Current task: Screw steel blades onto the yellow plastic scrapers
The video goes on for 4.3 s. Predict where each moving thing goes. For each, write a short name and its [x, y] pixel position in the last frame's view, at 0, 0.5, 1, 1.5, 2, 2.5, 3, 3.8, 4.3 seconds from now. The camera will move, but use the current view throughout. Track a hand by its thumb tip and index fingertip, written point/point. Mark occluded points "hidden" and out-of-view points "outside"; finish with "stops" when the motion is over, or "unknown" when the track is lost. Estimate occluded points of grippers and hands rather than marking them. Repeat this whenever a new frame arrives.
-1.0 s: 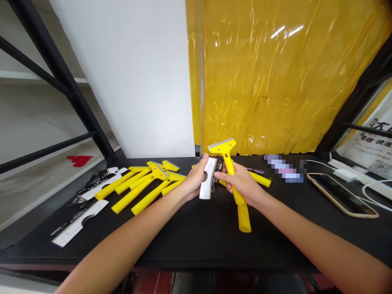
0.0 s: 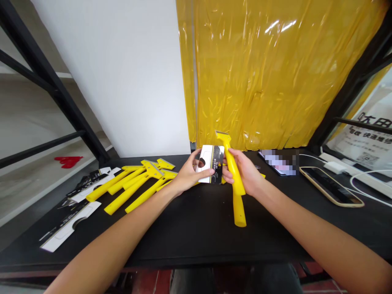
black and white cardboard sleeve: [211, 164] [214, 179] [209, 165] [206, 159] [206, 157] [209, 161] [206, 160] [218, 146] [214, 154]
yellow plastic scraper: [232, 163] [233, 149] [231, 151] [229, 154] [229, 154] [227, 154] [224, 151] [213, 164] [210, 178]
left hand: [214, 171]/[204, 150] [215, 166]/[219, 162] [199, 155]/[204, 160] [200, 155]/[204, 159] [206, 158]/[196, 145] [208, 161]/[206, 151] [207, 160]/[210, 160] [224, 183]/[220, 176] [209, 161]/[215, 167]
right hand: [227, 149]/[223, 160] [229, 149]/[226, 147] [227, 152]/[227, 151] [227, 152]/[225, 153] [228, 152]/[228, 151] [225, 155]/[223, 152] [212, 164]/[214, 157] [230, 149]/[233, 151] [226, 152]/[229, 155]

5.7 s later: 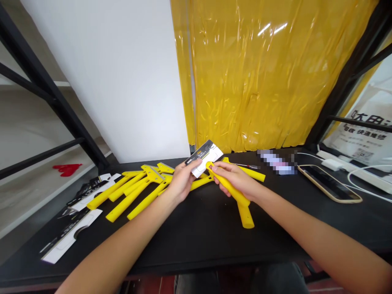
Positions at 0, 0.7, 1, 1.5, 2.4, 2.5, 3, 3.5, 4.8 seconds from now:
black and white cardboard sleeve: [204, 158] [200, 164] [200, 170] [197, 172] [189, 170] [190, 170] [189, 171] [188, 173] [150, 174]
yellow plastic scraper: [224, 180] [224, 177] [224, 179] [223, 181] [203, 200] [203, 200] [203, 200] [201, 202] [154, 193]
yellow plastic scraper: [248, 171] [248, 171] [248, 171] [248, 171] [248, 171] [248, 171] [248, 171] [248, 171] [234, 167]
left hand: [202, 160]/[202, 160] [197, 162]/[198, 163] [202, 166]/[202, 167] [192, 171]/[189, 173] [189, 160]/[189, 161] [188, 158]/[189, 163] [189, 158]/[190, 164] [188, 166]/[188, 167] [151, 167]/[149, 167]
right hand: [213, 167]/[210, 172] [217, 180]/[215, 179] [217, 183]/[216, 183] [218, 184]/[218, 186] [203, 213]/[209, 212] [203, 213]/[209, 212] [203, 213]/[208, 210] [203, 211]/[206, 211] [232, 163]/[236, 163]

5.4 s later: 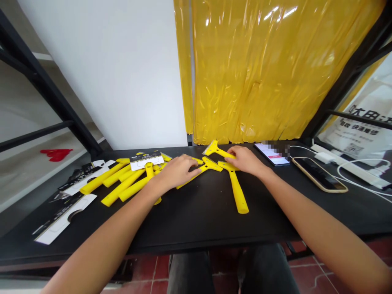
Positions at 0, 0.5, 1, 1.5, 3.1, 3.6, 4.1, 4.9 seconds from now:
yellow plastic scraper: [224, 154] [191, 176] [190, 177] [190, 176] [134, 149] [154, 161] [207, 182] [208, 180]
yellow plastic scraper: [236, 186] [236, 186] [236, 186] [243, 178] hidden [139, 172] stops
small thin screwdriver: hidden hidden [230, 150] [227, 159] hidden [152, 126] [231, 143] [239, 151]
left hand: [202, 170]/[199, 173] [199, 158]/[203, 164] [201, 160]/[203, 164] [198, 158]/[199, 161] [153, 125]/[158, 136] [185, 146]/[195, 154] [220, 166]/[221, 171] [216, 164]/[212, 175]
right hand: [228, 159]/[229, 157] [219, 153]/[220, 158] [235, 154]/[233, 154] [229, 169]/[230, 165] unknown

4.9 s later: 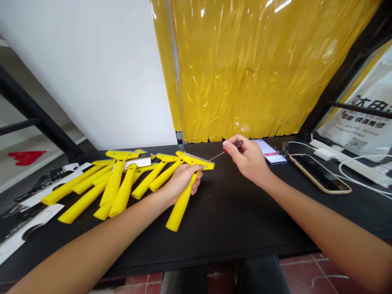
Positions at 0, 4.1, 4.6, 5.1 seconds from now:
yellow plastic scraper: [187, 189] [188, 200] stops

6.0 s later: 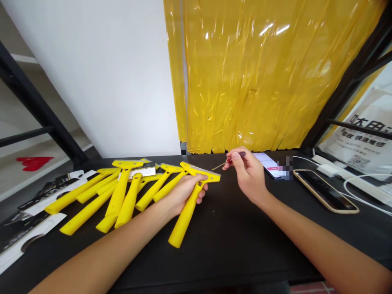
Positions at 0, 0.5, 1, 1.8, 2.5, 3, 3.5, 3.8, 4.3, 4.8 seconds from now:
small thin screwdriver: [228, 162] [226, 167] [226, 169] [226, 171] [226, 171] [227, 174] [229, 172] [227, 170] stops
left hand: [208, 177]/[207, 184] [208, 178]/[205, 186] [210, 179]/[205, 187] [212, 179]/[205, 191] [207, 174]/[205, 189] [208, 175]/[206, 190] [208, 176]/[206, 190] [209, 177]/[207, 192] [209, 182]/[204, 190] [208, 181]/[203, 189]
right hand: [234, 155]/[230, 159] [232, 161]/[227, 166] [232, 162]/[227, 168] [228, 165]/[225, 159] [226, 171]/[216, 159] [226, 173]/[219, 164] [225, 166]/[221, 160] [225, 166]/[222, 163] [226, 164]/[223, 165] [225, 164]/[223, 157]

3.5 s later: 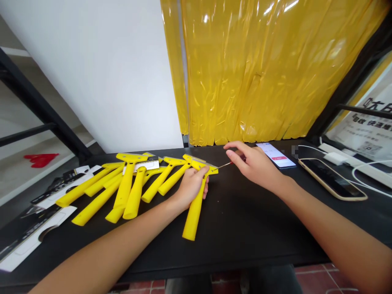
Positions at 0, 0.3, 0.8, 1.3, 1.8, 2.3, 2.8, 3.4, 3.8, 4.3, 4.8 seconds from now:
right hand: [228, 156]/[224, 150] [228, 156]/[224, 153] [229, 154]/[226, 156] [228, 154]/[225, 148] [230, 156]/[223, 150] [226, 159]/[219, 151] [224, 157]/[221, 153] [228, 153]/[223, 152] [226, 156]/[222, 152] [224, 160]/[220, 160] [229, 164]/[219, 156]

